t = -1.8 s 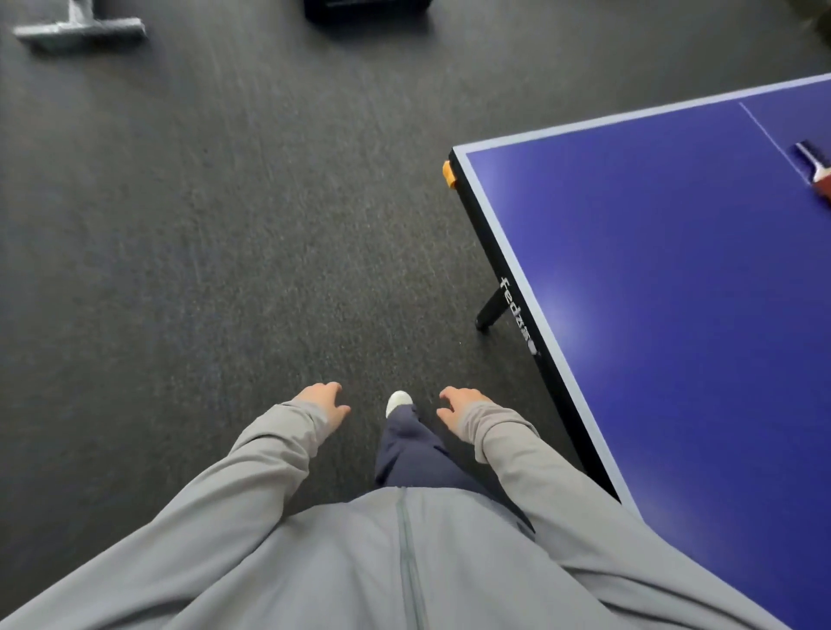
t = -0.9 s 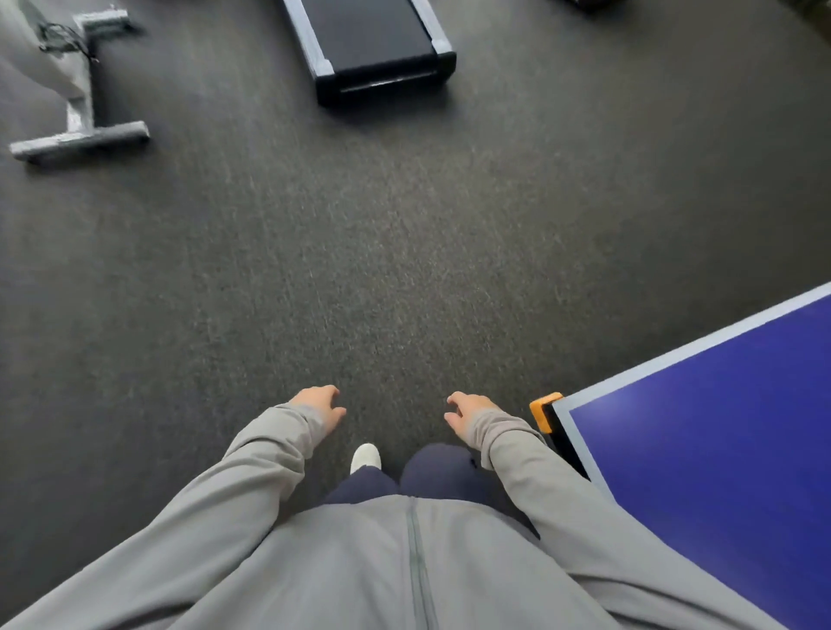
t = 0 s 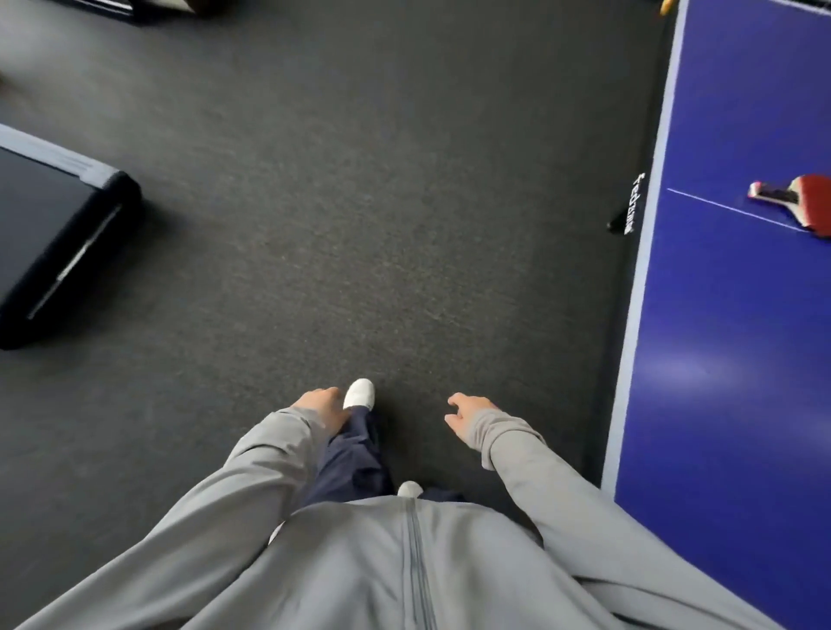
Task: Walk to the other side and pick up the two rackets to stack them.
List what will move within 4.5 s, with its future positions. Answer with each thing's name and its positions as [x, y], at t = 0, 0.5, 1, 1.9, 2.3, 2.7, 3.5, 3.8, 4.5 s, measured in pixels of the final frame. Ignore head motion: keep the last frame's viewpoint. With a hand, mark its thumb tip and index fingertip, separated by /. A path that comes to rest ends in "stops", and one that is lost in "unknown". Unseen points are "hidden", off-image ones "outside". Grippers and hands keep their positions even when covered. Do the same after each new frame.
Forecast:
glossy red racket with red and black handle: [810, 204] [810, 204] [810, 204] [810, 204] [810, 204] [826, 204] outside outside outside
dull red racket with dark handle: hidden outside outside outside outside outside outside outside [821, 126]
left hand: [345, 408]/[336, 397] [371, 243]/[372, 242] [468, 166]/[468, 164] [660, 75]/[661, 81] [707, 86]/[707, 92] [752, 90]/[751, 97] outside outside [773, 131]/[763, 126]
right hand: [447, 413]/[451, 401] [452, 290]/[461, 289] [515, 206]/[522, 210] [719, 148]/[721, 167] [768, 170]/[773, 203] [768, 185]/[770, 209] outside outside [802, 119]/[813, 124]

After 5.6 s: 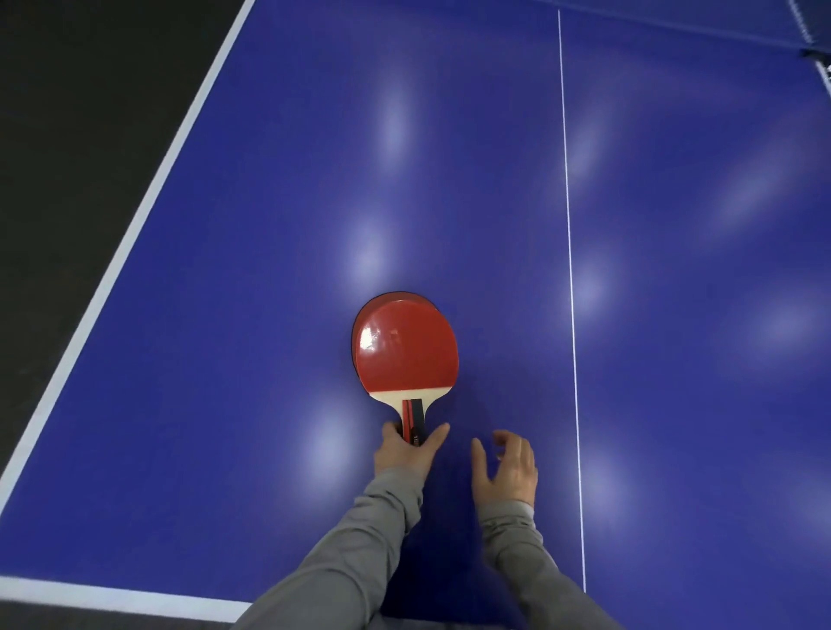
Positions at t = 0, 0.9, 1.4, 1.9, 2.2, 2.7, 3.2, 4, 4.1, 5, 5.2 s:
glossy red racket with red and black handle: [406, 359] [415, 387] [462, 448] [526, 571] outside outside outside outside outside outside outside
dull red racket with dark handle: [397, 351] [417, 379] [466, 443] [534, 571] outside outside outside outside outside outside outside
left hand: [443, 425]/[414, 431] [418, 471]/[407, 467] [442, 542]/[430, 533] outside outside outside outside outside outside outside outside
right hand: [473, 444]/[491, 438] [541, 488]/[553, 463] [546, 579]/[567, 539] outside outside outside outside outside outside outside outside

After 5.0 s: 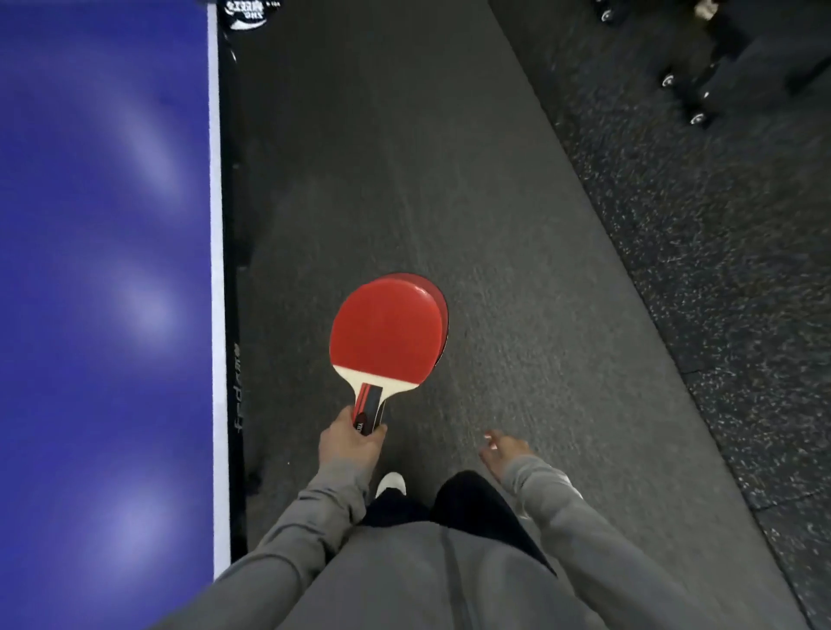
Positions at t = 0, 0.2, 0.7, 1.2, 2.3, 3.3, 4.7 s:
glossy red racket with red and black handle: [383, 343] [367, 292] [385, 172] [385, 73] outside outside outside
dull red racket with dark handle: [392, 338] [374, 292] [388, 177] [388, 82] outside outside [137, 1]
left hand: [380, 423]/[367, 417] [377, 362]/[365, 360] [412, 219]/[403, 215] [404, 105]/[395, 103] outside outside outside
right hand: [480, 446]/[485, 434] [464, 372]/[466, 365] [496, 221]/[494, 221] [482, 124]/[481, 129] outside outside outside

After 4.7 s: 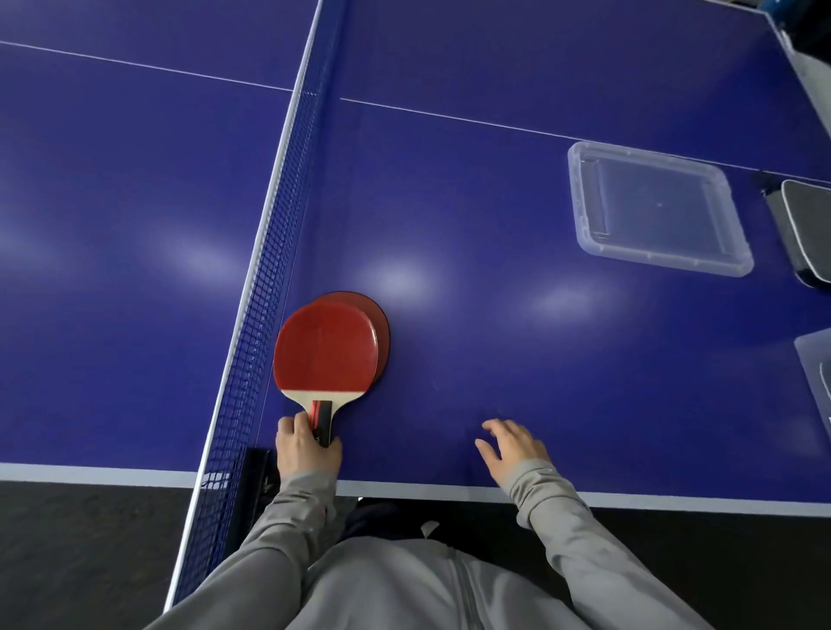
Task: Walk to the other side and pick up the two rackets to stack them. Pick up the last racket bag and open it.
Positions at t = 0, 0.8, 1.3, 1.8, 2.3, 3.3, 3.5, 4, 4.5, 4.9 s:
left hand: [335, 445]/[312, 433] [384, 460]/[347, 412] [547, 495]/[530, 445] [723, 529]/[702, 477] outside outside outside outside outside outside
right hand: [479, 436]/[485, 420] [485, 453]/[490, 430] [608, 526]/[613, 497] [760, 586]/[768, 560] outside outside outside outside outside outside

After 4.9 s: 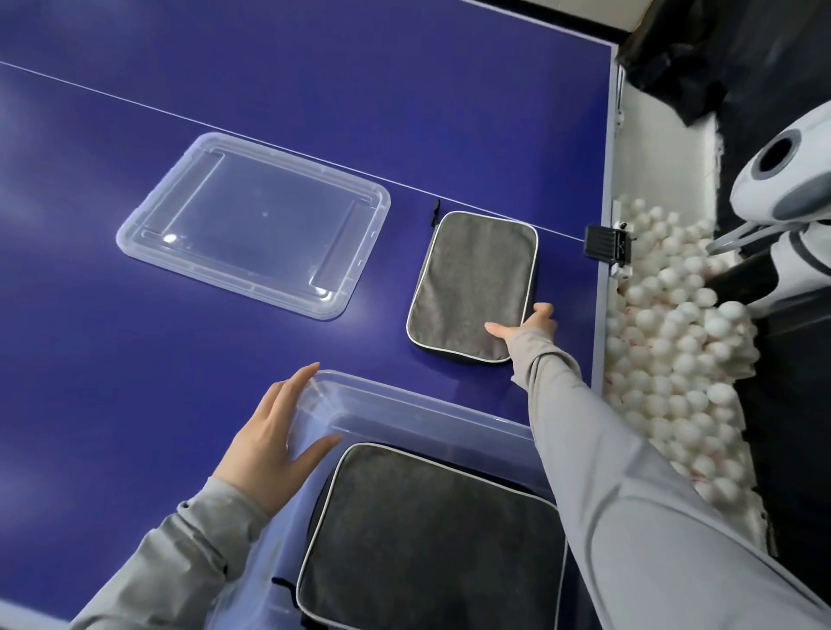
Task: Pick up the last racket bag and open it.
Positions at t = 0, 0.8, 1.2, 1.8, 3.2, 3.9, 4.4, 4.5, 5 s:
gray zippered racket bag with white piping: [473, 286] [506, 231] [435, 364] [198, 534] outside outside outside outside outside
left hand: [338, 435]/[318, 361] [327, 411]/[318, 358] [270, 294]/[295, 294] outside outside outside outside outside outside
right hand: [485, 325]/[530, 311] [544, 289]/[606, 268] [487, 454]/[543, 412] [357, 591]/[383, 566] outside outside outside outside outside

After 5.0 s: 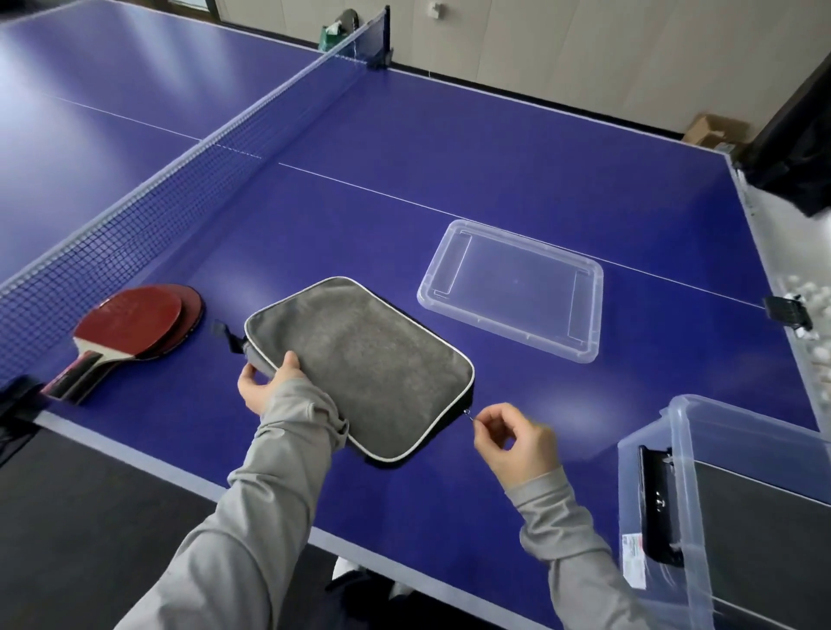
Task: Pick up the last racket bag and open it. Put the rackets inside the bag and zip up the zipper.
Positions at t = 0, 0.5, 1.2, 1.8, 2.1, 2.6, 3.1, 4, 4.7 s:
glossy red racket with red and black handle: [121, 331] [121, 331] [121, 331] [121, 331] [121, 331] [121, 331] [121, 331] [121, 331] [138, 333]
gray zippered racket bag with white piping: [360, 368] [356, 348] [318, 350] [334, 355] [338, 373] [361, 408] stops
left hand: [285, 352]/[251, 360] [297, 352]/[262, 370] [275, 302]/[263, 290] [330, 336]/[331, 323] [350, 359]/[351, 350] [274, 377]/[278, 355] [335, 424]/[332, 360] [279, 392]/[287, 368] [105, 387]/[82, 378]
right hand: [480, 424]/[482, 426] [413, 436]/[415, 439] [429, 374]/[422, 365] [363, 360]/[362, 373] [346, 376]/[351, 382] [462, 443]/[467, 446] [403, 444]/[432, 405] [389, 440]/[421, 402] [376, 457]/[411, 433]

